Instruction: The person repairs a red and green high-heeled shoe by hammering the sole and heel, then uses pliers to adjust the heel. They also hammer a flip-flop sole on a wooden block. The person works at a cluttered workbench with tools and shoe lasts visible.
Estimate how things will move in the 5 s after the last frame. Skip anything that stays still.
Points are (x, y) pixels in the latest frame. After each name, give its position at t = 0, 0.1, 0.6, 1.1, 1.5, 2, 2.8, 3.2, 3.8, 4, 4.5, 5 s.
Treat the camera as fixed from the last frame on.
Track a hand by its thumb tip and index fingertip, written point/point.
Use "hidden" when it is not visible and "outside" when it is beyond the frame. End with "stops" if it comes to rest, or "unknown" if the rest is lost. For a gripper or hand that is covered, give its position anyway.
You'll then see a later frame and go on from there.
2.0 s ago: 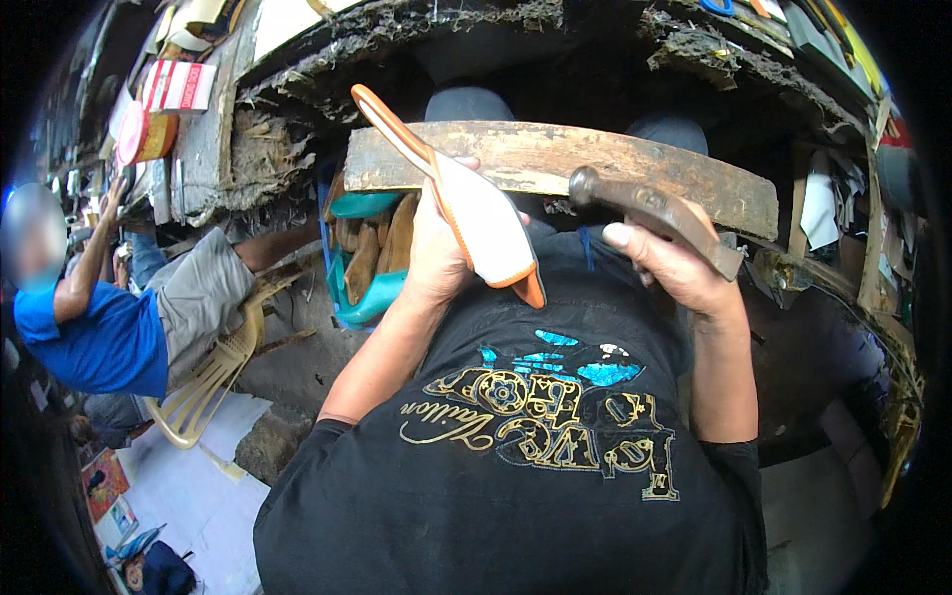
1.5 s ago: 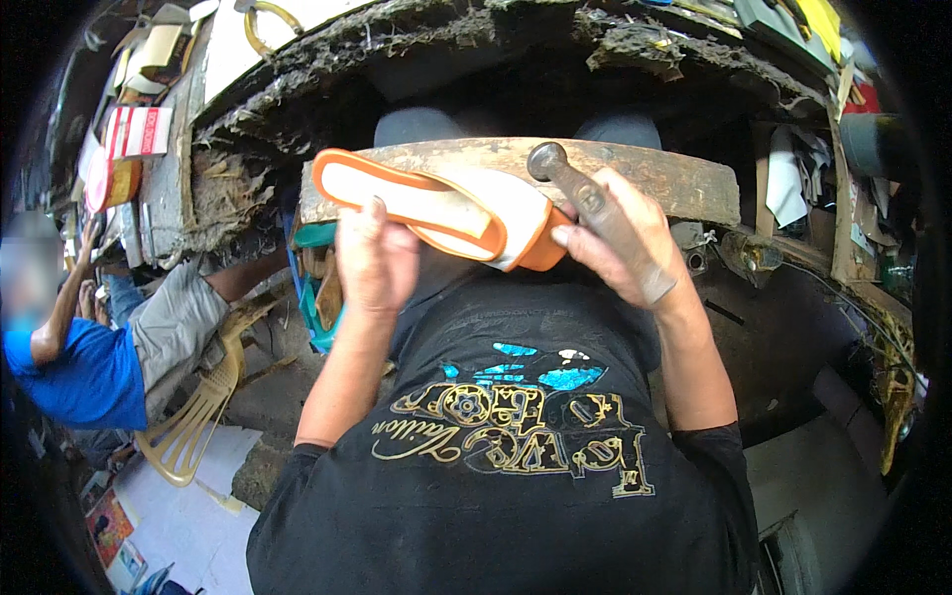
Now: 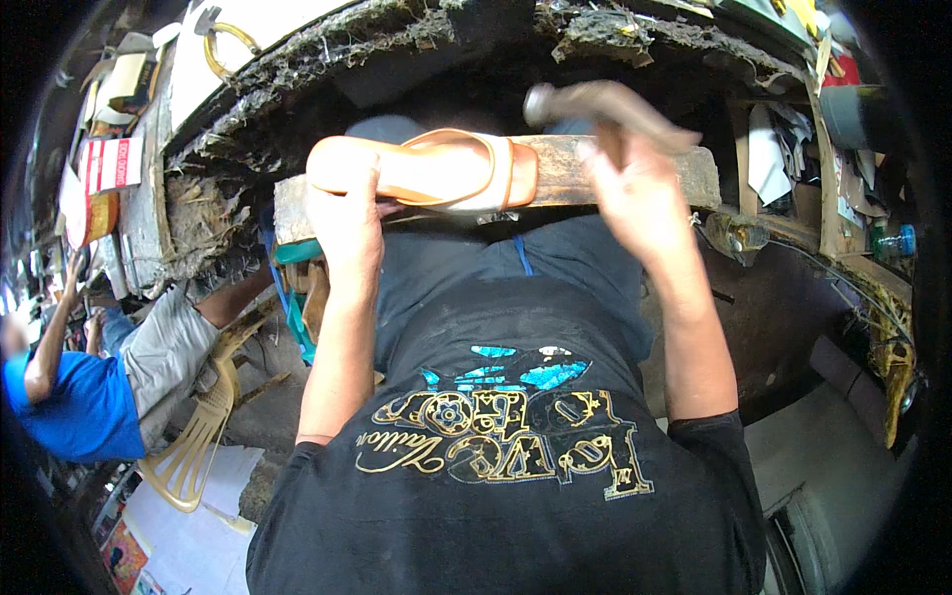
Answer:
orange and white sandal: (427, 170) (424, 168) (466, 223) (427, 202) (431, 220) (447, 223) (431, 213) stops
cobbler's hammer with wooden handle: (610, 119) (582, 142) (652, 159) (569, 241) (544, 271) (598, 267) (588, 241) (565, 254) (576, 244) (574, 240) (570, 253) (583, 260)
left hand: (370, 157)/(353, 152) (368, 159)/(355, 149) (348, 227)/(355, 183) (439, 219)/(459, 176) (448, 242)/(476, 199) (472, 251)/(489, 201) (428, 231)/(460, 209) (456, 278)/(466, 230) (480, 277)/(476, 224) (474, 266)/(473, 225) (473, 280)/(470, 228) (463, 271)/(470, 234)
right hand: (572, 163)/(583, 147) (573, 167)/(587, 147) (605, 207)/(623, 193) (529, 264)/(536, 227) (519, 305)/(521, 264) (555, 312)/(567, 295) (536, 280)/(541, 268) (519, 298)/(523, 282) (532, 284)/(551, 294) (527, 285)/(545, 283) (521, 298)/(526, 284) (532, 302)/(536, 284)

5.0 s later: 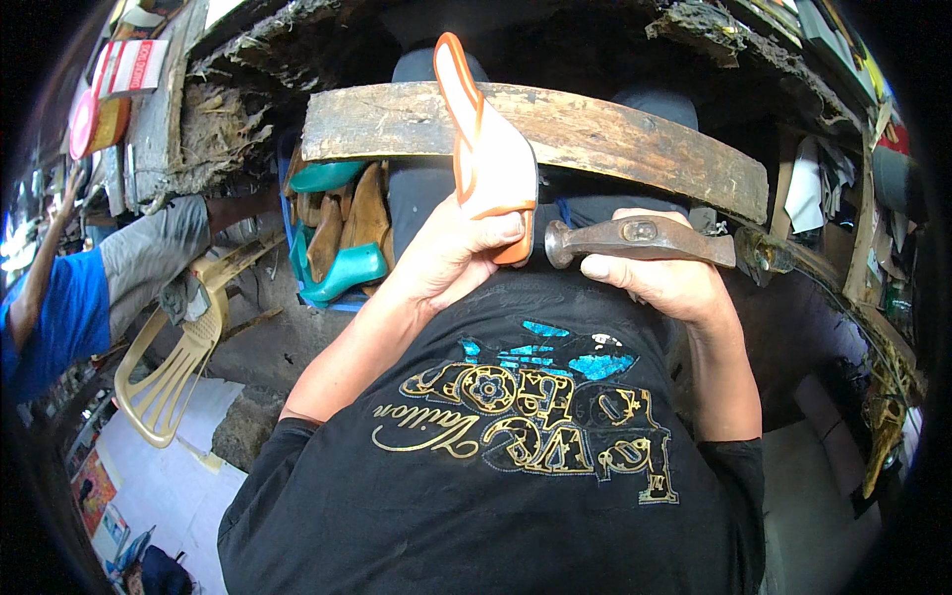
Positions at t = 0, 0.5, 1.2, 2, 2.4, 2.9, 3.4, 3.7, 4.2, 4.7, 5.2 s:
orange and white sandal: (488, 156) (483, 147) (487, 121) (506, 115) (508, 115) (508, 113) (505, 128) (505, 109) (526, 100) (528, 109) hidden
cobbler's hammer with wooden handle: (640, 239) (634, 259) (693, 100) (718, 88) (601, 127) (633, 89) (783, 45) hidden outside stops
left hand: (513, 224)/(521, 187) (504, 209)/(516, 179) (444, 110)/(425, 82) (477, 107)/(450, 73) (488, 105)/(456, 71) (491, 108)/(455, 72) (422, 134)/(440, 120) (467, 187)/(475, 143) (486, 202)/(488, 151) (416, 2)/(546, 7) (543, 96)/(547, 74)
right hand: (581, 271)/(584, 254) (572, 261)/(604, 252) (665, 113)/(670, 101) (704, 107)/(691, 108) (588, 129)/(605, 114) (618, 124)/(626, 106) (744, 76)/(750, 54) unknown

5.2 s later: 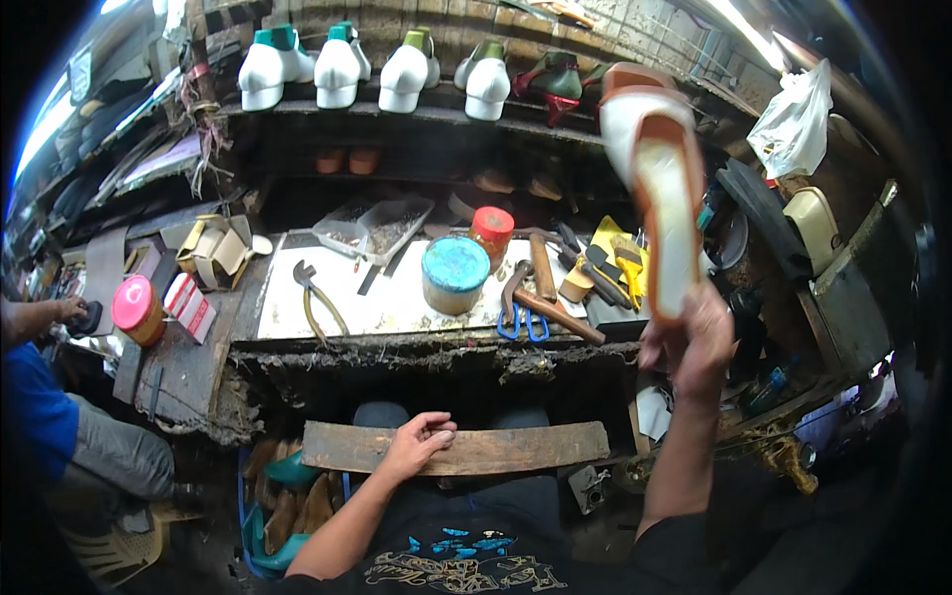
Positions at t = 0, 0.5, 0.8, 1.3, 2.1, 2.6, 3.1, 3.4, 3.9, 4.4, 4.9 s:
orange and white sandal: (659, 186) (633, 33) (638, 38) (638, 38) hidden hidden hidden hidden hidden hidden hidden
black rubber sole: hidden hidden hidden (615, 296) (643, 400) (487, 460) (606, 419) (490, 410) (477, 403) stops
orange and white sandal without outsole: (562, 12) (562, 12) (564, 14) (567, 17) (597, 142) (451, 400) (462, 412) (446, 395) (471, 394) stops
left hand: (447, 429)/(449, 415) (439, 421)/(442, 411) (475, 410)/(481, 392) (568, 3)/(558, 27) (573, 162)/(567, 147) (429, 443)/(423, 413) (444, 400)/(436, 375) (442, 376)/(440, 352) (437, 360)/(462, 347) (468, 374)/(464, 350) (466, 369)/(466, 355)
right hand: (693, 290)/(662, 289) (651, 25)/(672, 40) outside (649, 322)/(633, 324) (635, 430)/(623, 412) (499, 474)/(482, 461) (608, 445)/(601, 434) (505, 424)/(496, 412) (496, 416)/(488, 406) stops

